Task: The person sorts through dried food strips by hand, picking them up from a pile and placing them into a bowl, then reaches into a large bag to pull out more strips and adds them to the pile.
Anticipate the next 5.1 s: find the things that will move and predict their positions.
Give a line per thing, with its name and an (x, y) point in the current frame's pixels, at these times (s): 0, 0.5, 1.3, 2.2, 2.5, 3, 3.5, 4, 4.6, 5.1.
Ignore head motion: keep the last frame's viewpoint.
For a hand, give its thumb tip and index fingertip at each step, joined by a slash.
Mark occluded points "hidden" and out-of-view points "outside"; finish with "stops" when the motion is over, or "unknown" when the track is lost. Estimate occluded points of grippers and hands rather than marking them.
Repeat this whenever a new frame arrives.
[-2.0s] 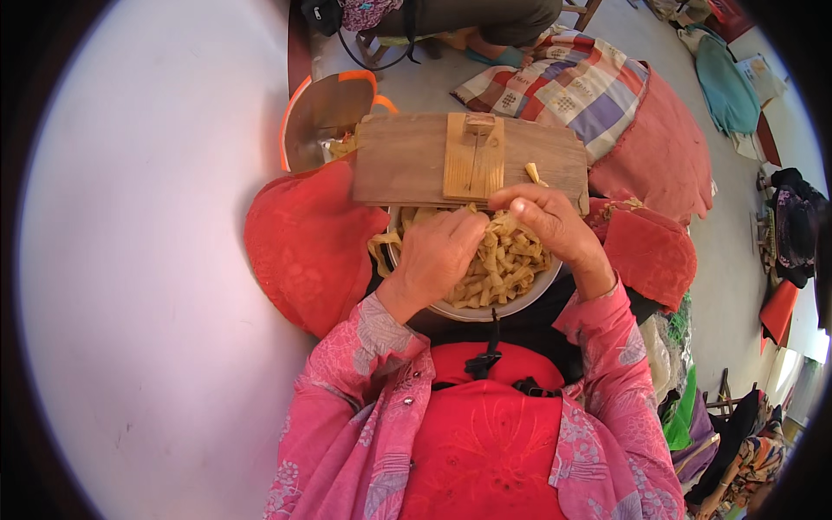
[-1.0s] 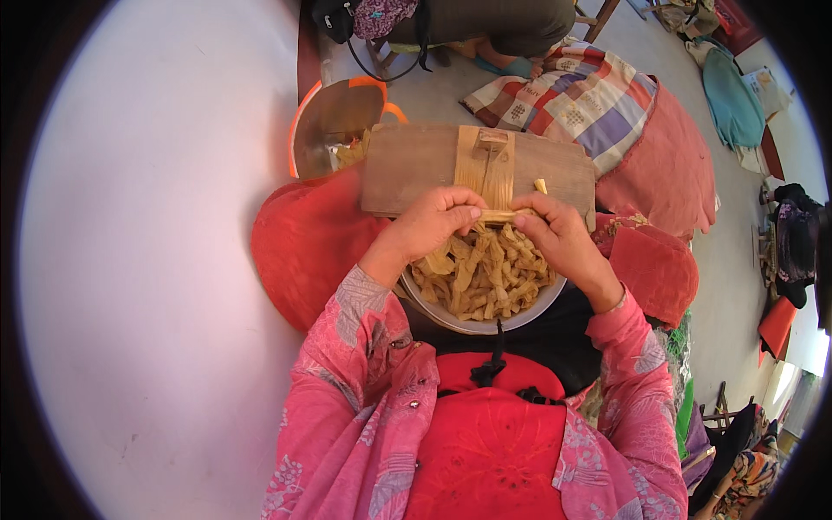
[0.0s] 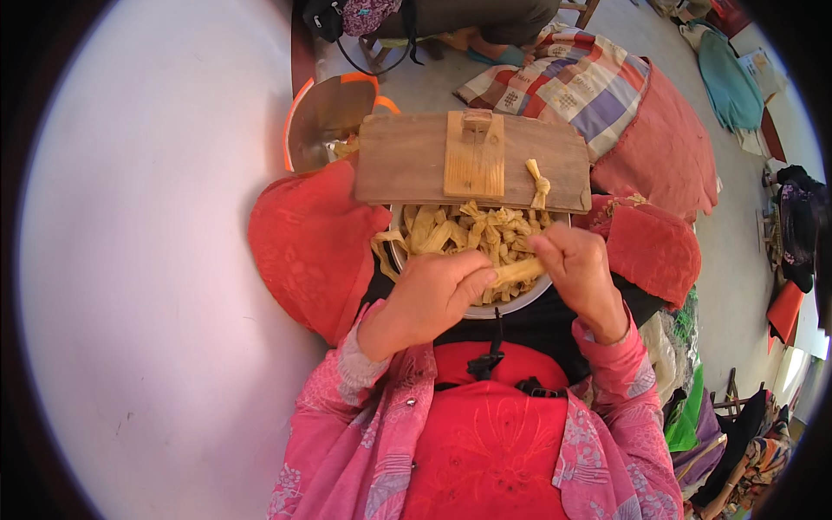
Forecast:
wooden board with cutter blade: (473, 161) (473, 161) (473, 161) (473, 161) (473, 161) (473, 161) (466, 159) (480, 184) stops
pale yellow tofu-skin strip: (515, 272) (547, 248) (510, 240) (500, 231) (497, 225) (473, 172) (356, 156) hidden hidden hidden
left hand: (493, 274)/(479, 279) (549, 284)/(554, 246) (510, 252)/(514, 223) (482, 246)/(478, 242) (487, 228)/(484, 218) (452, 172)/(451, 169) (354, 161)/(352, 151) (372, 192)/(370, 184) (520, 256)/(524, 239) (470, 296)/(460, 273)
right hand: (532, 243)/(542, 252) (533, 250)/(534, 222) (500, 245)/(491, 241) (547, 190)/(535, 180) (510, 222)/(503, 222) (497, 170)/(498, 162) (572, 152)/(591, 132) (584, 187)/(602, 169) (522, 253)/(531, 227) (650, 213)/(647, 220)

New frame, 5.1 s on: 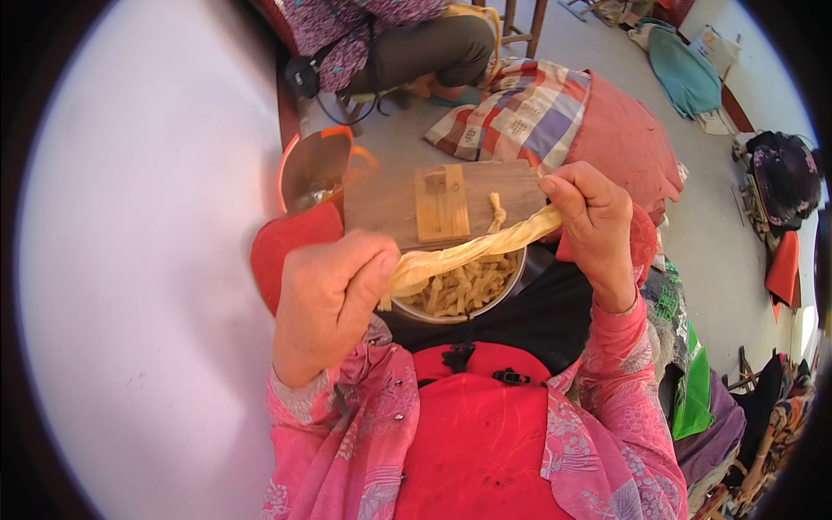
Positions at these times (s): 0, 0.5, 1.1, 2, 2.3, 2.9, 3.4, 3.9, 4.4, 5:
long twisted tofu-skin strip: (471, 251) (485, 273) (483, 252) (478, 271) (479, 262) (465, 258) (464, 270) (438, 222) (421, 229) (441, 267)
left hand: (396, 257)/(392, 249) (470, 267)/(473, 270) (480, 272)/(488, 268) (467, 278)/(468, 259) (480, 269)/(475, 253) (446, 272)/(445, 264) (448, 277)/(449, 274) (419, 223)/(424, 225) (410, 227)/(410, 232) (401, 261)/(414, 234)
right hand: (546, 180)/(551, 189) (506, 253)/(513, 259) (490, 250)/(473, 226) (474, 266)/(459, 274) (478, 270)/(472, 265) (503, 212)/(497, 205) (478, 267)/(478, 264) (464, 216)/(464, 212) (456, 237)/(457, 224) (466, 244)/(461, 247)

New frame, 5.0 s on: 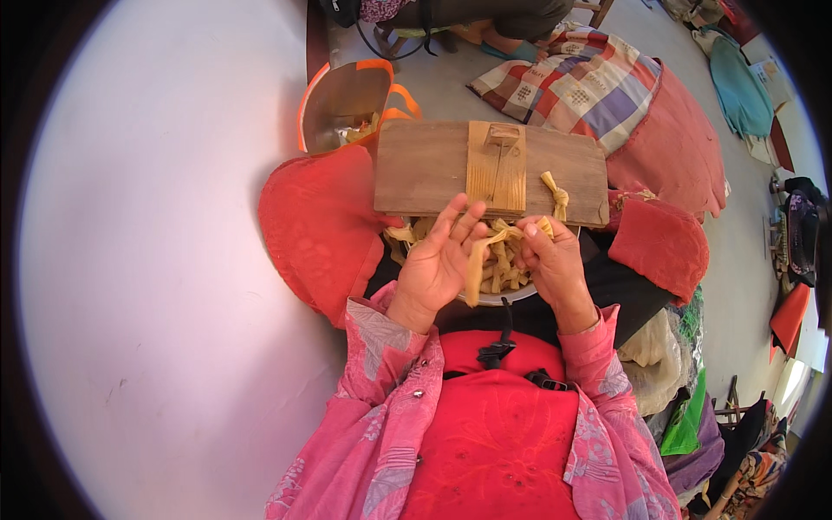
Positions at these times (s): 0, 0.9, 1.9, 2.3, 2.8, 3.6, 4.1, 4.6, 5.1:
long twisted tofu-skin strip: (491, 242) (498, 246) (519, 232) (519, 251) (507, 249) (521, 239) (520, 245) (520, 251) (519, 257)
left hand: (448, 229)/(466, 198) (491, 261)/(494, 241) (509, 250)/(516, 241) (507, 252)/(509, 242) (502, 249)/(511, 231) (508, 236)/(512, 228) (602, 510)/(623, 499) (581, 501)/(607, 479) (496, 257)/(495, 244)
right hand: (526, 222)/(518, 224) (506, 270)/(500, 262) (517, 237)/(517, 232) (507, 256)/(504, 250) (508, 257)/(507, 253) (533, 249)/(508, 240) (568, 488)/(552, 496) (614, 430)/(597, 446) (546, 259)/(540, 250)

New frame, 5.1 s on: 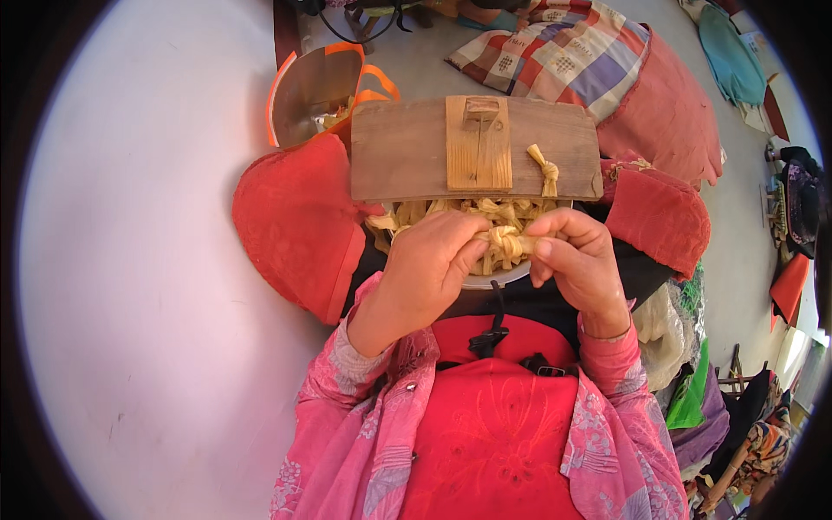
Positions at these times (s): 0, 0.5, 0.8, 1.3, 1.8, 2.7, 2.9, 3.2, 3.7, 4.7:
small tied tofu-skin knot: (547, 170) (547, 170) (547, 170) (547, 170) (547, 170) (547, 170) (547, 170) (547, 170) (342, 33) hidden
long twisted tofu-skin strip: (507, 243) (490, 242) (490, 242) (498, 257) (504, 255) (476, 171) (476, 168) (491, 171) hidden hidden
left hand: (482, 246)/(480, 231) (498, 253)/(493, 232) (481, 242)/(480, 237) (487, 260)/(479, 263) (481, 260)/(478, 261) (462, 177)/(463, 174) (460, 171)/(460, 164) (440, 165)/(439, 156) (463, 247)/(460, 231) (447, 245)/(464, 226)
right hand: (536, 244)/(529, 233) (510, 237)/(508, 235) (510, 240)/(506, 236) (501, 262)/(498, 229) (522, 262)/(519, 257) (493, 174)/(493, 176) (492, 170)/(493, 172) (502, 172)/(506, 178) (432, 61)/(419, 34) (489, 276)/(497, 229)

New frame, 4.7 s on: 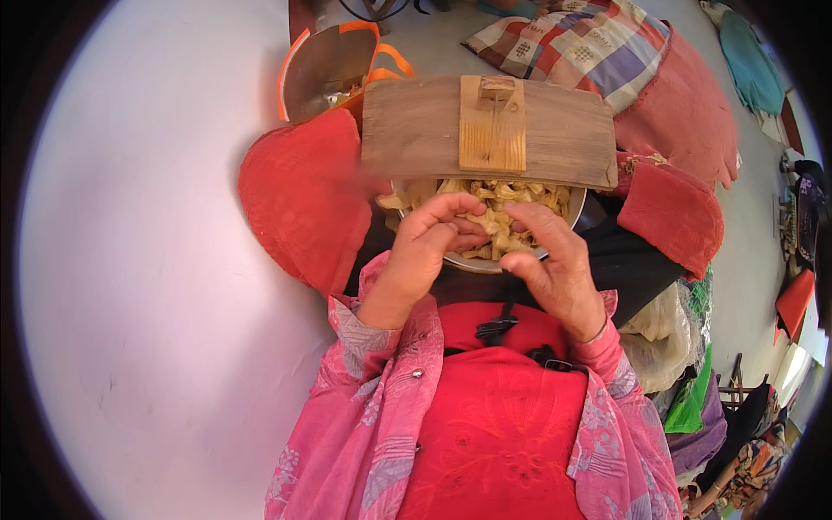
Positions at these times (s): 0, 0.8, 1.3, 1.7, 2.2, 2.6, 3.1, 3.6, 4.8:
wide yellow tofu-skin strip: (491, 226) (518, 362) (560, 170) (542, 206) (537, 195) (532, 195) (524, 203) (530, 212) (495, 179)
left hand: (458, 224)/(478, 205) (549, 308)/(536, 277) (560, 200)/(568, 172) (524, 214)/(535, 182) (533, 206)/(526, 187) (510, 197)/(517, 206) (498, 215)/(493, 212) (503, 212)/(498, 209) (495, 169)/(497, 183)
right hand: (500, 258)/(512, 209) (519, 341)/(518, 341) (556, 173)/(548, 146) (532, 198)/(519, 205) (527, 208)/(518, 199) (544, 184)/(543, 177) (561, 186)/(556, 174) (553, 206)/(551, 195) (502, 169)/(512, 168)

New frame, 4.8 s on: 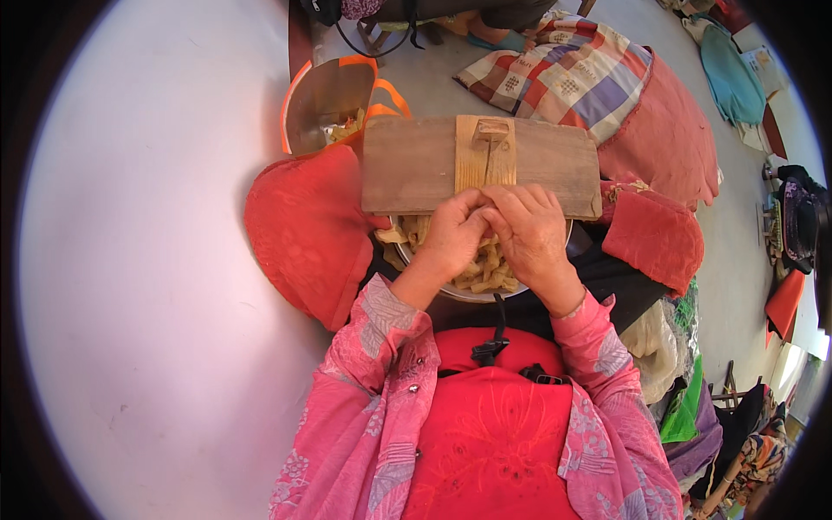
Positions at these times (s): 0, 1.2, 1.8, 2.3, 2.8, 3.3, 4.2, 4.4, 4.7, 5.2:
wide yellow tofu-skin strip: (489, 214) (520, 237) (521, 215) (517, 228) (513, 236) (485, 182) (523, 326) (543, 218) (527, 213) (518, 235)
left hand: (489, 205)/(491, 218) (501, 243)/(512, 218) (509, 215)/(511, 223) (496, 235)/(496, 228) (500, 232)/(496, 233) (464, 176)/(464, 180) (516, 247)/(523, 255) (543, 257)/(549, 215) (520, 238)/(528, 219) (522, 244)/(525, 217)
right hand: (495, 205)/(505, 204) (511, 232)/(497, 236) (532, 223)/(532, 213) (533, 219)/(527, 220) (530, 226)/(521, 227) (510, 181)/(508, 182) (531, 334)/(503, 340) (537, 223)/(520, 200) (530, 211)/(527, 197) (516, 233)/(504, 228)

